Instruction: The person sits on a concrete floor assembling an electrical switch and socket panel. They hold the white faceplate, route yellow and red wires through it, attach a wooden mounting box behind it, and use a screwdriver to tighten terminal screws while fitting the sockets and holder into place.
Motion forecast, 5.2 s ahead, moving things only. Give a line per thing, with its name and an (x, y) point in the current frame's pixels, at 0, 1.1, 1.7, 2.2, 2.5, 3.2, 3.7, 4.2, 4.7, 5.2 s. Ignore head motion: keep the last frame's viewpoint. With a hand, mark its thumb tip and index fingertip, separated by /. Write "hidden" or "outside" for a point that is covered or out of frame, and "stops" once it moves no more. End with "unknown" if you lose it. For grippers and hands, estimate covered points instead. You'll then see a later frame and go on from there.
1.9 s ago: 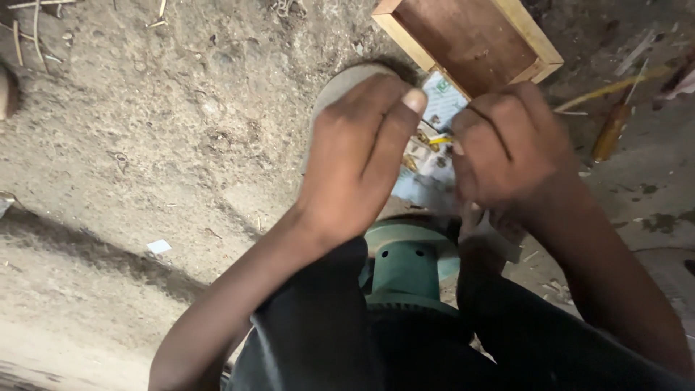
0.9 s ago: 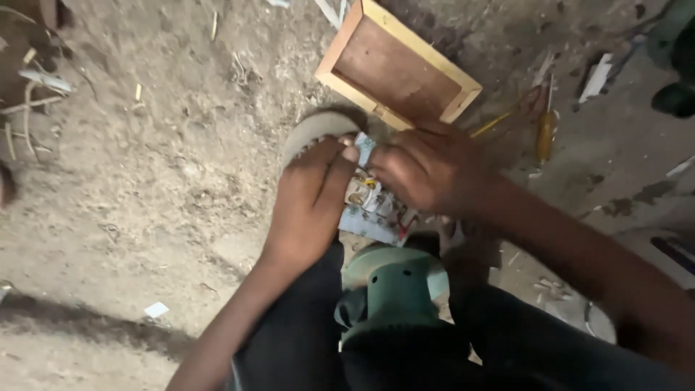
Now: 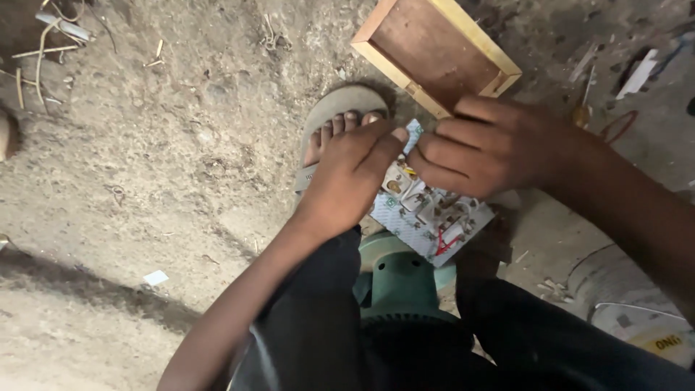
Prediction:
white switch and socket panel with wires: (429, 206) (422, 167) (411, 139) (441, 145) (478, 112) (562, 69) (489, 179) (427, 152) (472, 86) (516, 65)
left hand: (398, 141)/(399, 143) (397, 120)/(394, 124) (406, 124)/(394, 122) (416, 143)/(417, 128) (391, 126)/(396, 65) (501, 196)/(539, 130) (459, 177)/(462, 165) (423, 130)/(412, 98) (489, 62)/(495, 5) (433, 103)/(422, 68)
right hand: (431, 159)/(419, 151) (430, 133)/(425, 123) (416, 135)/(430, 133) (451, 157)/(453, 110) (502, 138)/(499, 122) (587, 112)/(628, 59) (537, 180)/(582, 116) (465, 152)/(449, 130) (534, 126)/(540, 113) (555, 97)/(548, 99)

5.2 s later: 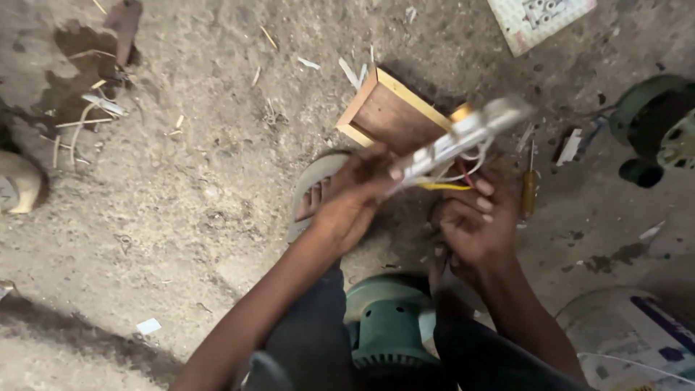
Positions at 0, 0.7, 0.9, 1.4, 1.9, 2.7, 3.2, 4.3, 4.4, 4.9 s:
white switch and socket panel with wires: (456, 141) (435, 110) (441, 118) (398, 127) (409, 123) (405, 131) (410, 144) (397, 142) (397, 136) (390, 139)
wooden mounting box: (391, 115) (391, 115) (391, 115) (391, 115) (391, 115) (402, 126) (408, 138) hidden hidden hidden
left hand: (391, 171)/(386, 142) (362, 156)/(363, 132) (419, 198)/(416, 161) (384, 191)/(386, 195) (386, 178)/(378, 153) (361, 155)/(356, 124) (374, 162)/(347, 120) (373, 164)/(333, 113) (371, 161)/(333, 111) (367, 159)/(334, 109)
right hand: (487, 167)/(480, 169) (428, 218)/(429, 194) (452, 167)/(487, 86) (420, 180)/(412, 128) (426, 179)/(426, 125) (408, 177)/(408, 136) (459, 176)/(468, 136) (439, 168)/(452, 141) (439, 166)/(453, 140) (433, 166)/(445, 132)

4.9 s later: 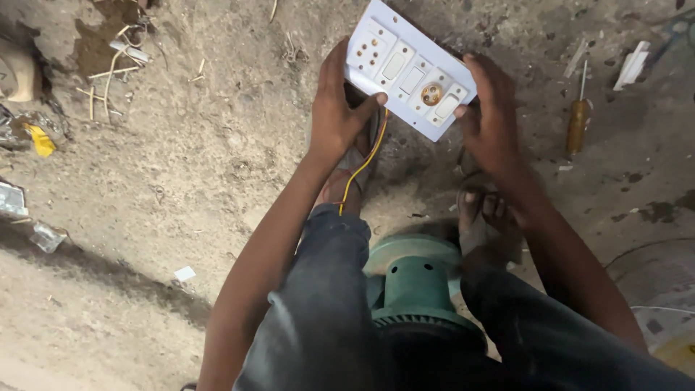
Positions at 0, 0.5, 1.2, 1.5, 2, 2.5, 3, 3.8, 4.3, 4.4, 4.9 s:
white switch and socket panel with wires: (409, 74) (409, 66) (401, 60) (398, 47) (394, 57) (390, 59) (385, 62) (394, 72) (416, 75) (414, 75) (419, 78)
wooden mounting box: hidden hidden hidden (368, 49) (362, 75) (368, 65) hidden hidden hidden hidden hidden
left hand: (384, 99)/(345, 40) (384, 95)/(344, 41) (347, 87)/(346, 50) (365, 98)/(336, 55) (386, 116)/(381, 103) (368, 109)/(369, 105) (345, 92)/(313, 57) (354, 104)/(325, 43) (386, 115)/(409, 25) (389, 113)/(412, 25) (418, 123)/(441, 35)
right hand: (458, 105)/(473, 62) (464, 96)/(472, 50) (404, 117)/(389, 83) (403, 111)/(409, 56) (392, 113)/(404, 40) (402, 106)/(407, 41) (400, 105)/(397, 49) (396, 119)/(384, 61) (471, 106)/(490, 53) (469, 98)/(485, 56) (482, 89)/(493, 54)

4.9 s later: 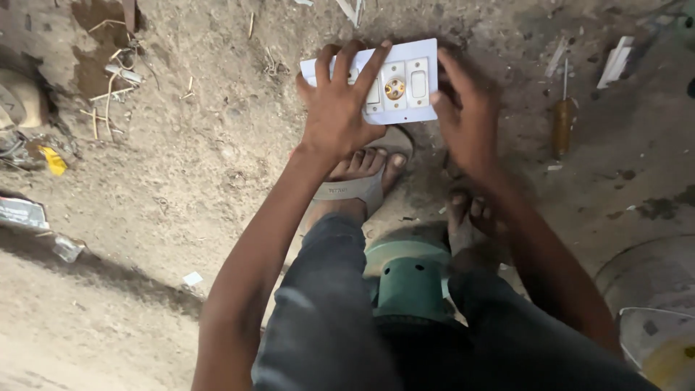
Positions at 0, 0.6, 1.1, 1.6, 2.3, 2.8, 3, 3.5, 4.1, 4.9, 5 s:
white switch and socket panel with wires: (372, 85) (361, 66) (360, 68) (357, 71) (364, 72) (362, 67) (364, 68) (367, 65) (240, 85) (273, 78) (276, 82)
yellow-handled screwdriver: (563, 122) (563, 122) (563, 122) (563, 122) (563, 122) (566, 110) (562, 113) (600, 128) (525, 134) (537, 136) (541, 144)
left hand: (380, 127)/(386, 43) (383, 97)/(361, 23) (384, 102)/(358, 24) (380, 95)/(354, 26) (388, 101)/(355, 30) (388, 97)/(354, 25) (385, 101)/(358, 27) (388, 101)/(359, 26) (279, 93)/(211, 60) (306, 115)/(242, 60) (307, 112)/(241, 55)
right hand: (433, 91)/(439, 57) (415, 96)/(430, 53) (409, 96)/(418, 57) (413, 90)/(415, 53) (442, 97)/(450, 65) (573, 130)/(572, 118) (571, 128)/(591, 112) (601, 149)/(611, 134) (529, 152)/(534, 135) (531, 164)/(545, 142) (549, 176)/(570, 151)

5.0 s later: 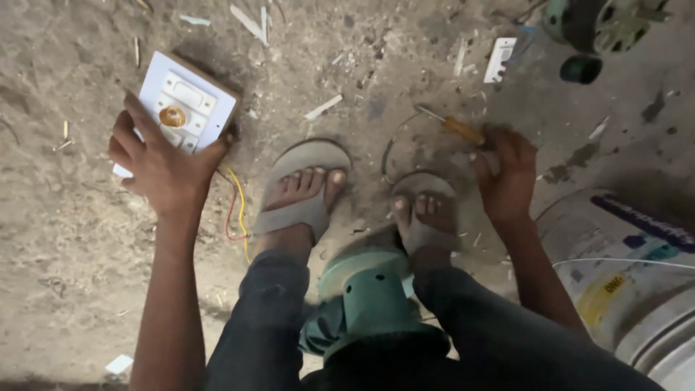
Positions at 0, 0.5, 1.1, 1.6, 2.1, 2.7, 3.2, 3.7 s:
white switch and socket panel with wires: (176, 119) (167, 127) (172, 131) (189, 107) (341, 83) (341, 86) (341, 82) (341, 79)
wooden mounting box: (187, 119) (180, 127) (185, 128) (202, 106) hidden hidden hidden hidden
small white switch module: (500, 60) (500, 60) (505, 61) (552, 125) stops
left hand: (221, 145)/(124, 98) (206, 163)/(113, 107) (208, 166)/(117, 115) (226, 154)/(152, 94) (350, 132)/(334, 39) (343, 119)/(330, 37) (350, 124)/(329, 40) (350, 123)/(330, 47)
right hand: (474, 156)/(486, 129) (530, 142)/(538, 126) (518, 65)/(530, 45) (549, 120)/(560, 108) (474, 115)/(476, 108) (387, 119)/(392, 102) (382, 119)/(380, 113) (375, 128)/(383, 122)

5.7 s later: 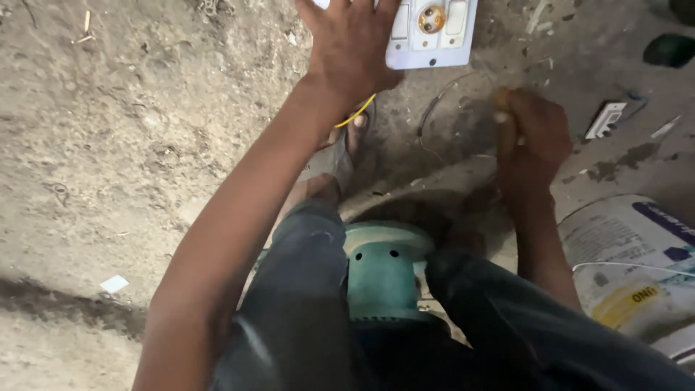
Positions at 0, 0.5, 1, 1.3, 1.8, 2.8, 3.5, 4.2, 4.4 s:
white switch and socket panel with wires: hidden hidden hidden (399, 32) (394, 10) (389, 3) (390, 9) (382, 17) (384, 11)
yellow-handled screwdriver: (503, 105) (470, 99) (461, 88) (474, 78) (503, 55) (498, 62) (459, 53) (443, 74) (452, 63)
right hand: (505, 114)/(504, 97) (472, 109)/(476, 93) (457, 109)/(464, 110) (486, 172)/(476, 149) (499, 99)/(498, 72) (495, 110)/(471, 71) (455, 71)/(455, 69) (453, 100)/(455, 94) (450, 76)/(454, 83)

